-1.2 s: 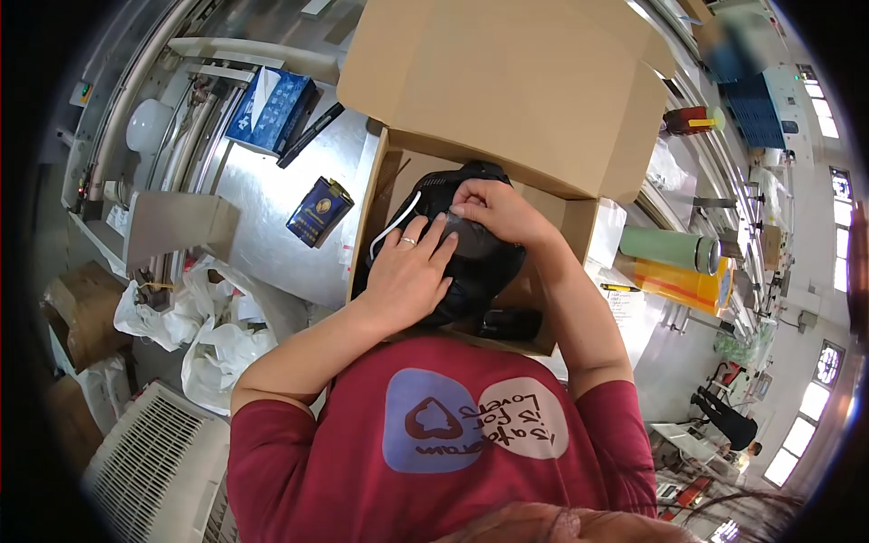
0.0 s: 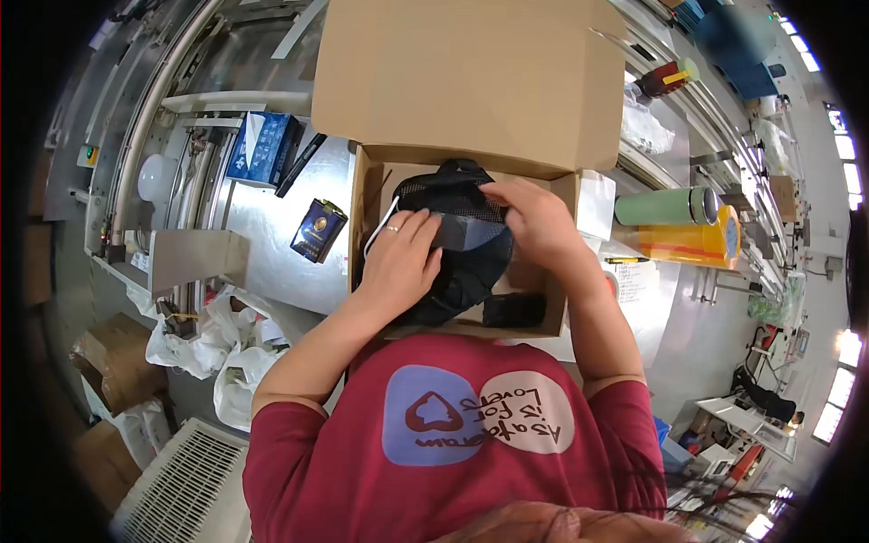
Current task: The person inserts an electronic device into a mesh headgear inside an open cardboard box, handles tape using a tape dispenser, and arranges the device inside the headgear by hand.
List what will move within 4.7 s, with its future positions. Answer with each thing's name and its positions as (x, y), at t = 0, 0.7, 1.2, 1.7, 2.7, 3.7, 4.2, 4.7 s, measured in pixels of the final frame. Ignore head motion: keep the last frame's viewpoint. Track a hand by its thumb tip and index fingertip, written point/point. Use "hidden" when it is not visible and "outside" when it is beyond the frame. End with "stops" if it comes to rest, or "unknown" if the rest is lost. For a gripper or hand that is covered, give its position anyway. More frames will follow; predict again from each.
left hand: (439, 252)/(439, 218) (443, 215)/(437, 209) (449, 239)/(442, 209) (437, 253)/(445, 212) (462, 226)/(462, 214) (460, 216)/(455, 210) (465, 211)/(450, 212) (474, 208)/(451, 212)
right hand: (515, 209)/(491, 190) (590, 304)/(586, 286) (597, 333)/(597, 314) (608, 337)/(607, 318) (603, 300)/(602, 281) (502, 216)/(493, 206) (488, 221)/(486, 212) (486, 226)/(486, 213)

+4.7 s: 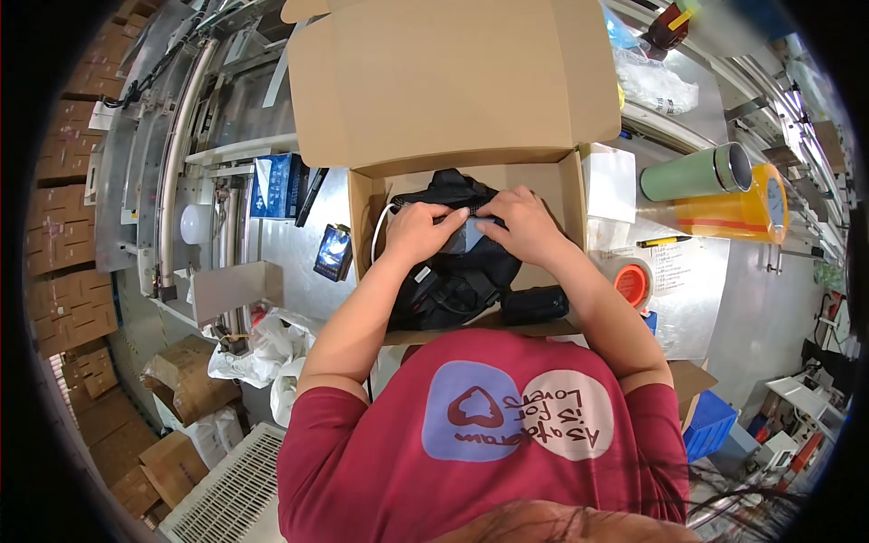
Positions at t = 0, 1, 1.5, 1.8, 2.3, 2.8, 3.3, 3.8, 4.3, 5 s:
gray rectangular electronic device: (462, 235) (455, 243) (446, 255) (449, 264) (460, 273) (462, 271) (475, 253) (466, 233) stops
left hand: (467, 212)/(451, 218) (435, 203)/(442, 215) (440, 266)/(439, 239) (440, 281)/(450, 241) (437, 290)/(459, 248) (439, 294)/(467, 249) (442, 270)/(454, 228) (446, 258)/(447, 211) (451, 252)/(448, 212) (451, 251)/(449, 214)
right hand: (484, 228)/(485, 214) (492, 242)/(504, 226) (516, 220)/(505, 210) (521, 235)/(513, 237) (520, 255)/(514, 249) (487, 302)/(484, 294) (504, 314)/(512, 314) (480, 263)/(482, 252) (468, 255)/(471, 249) (468, 253)/(474, 251)

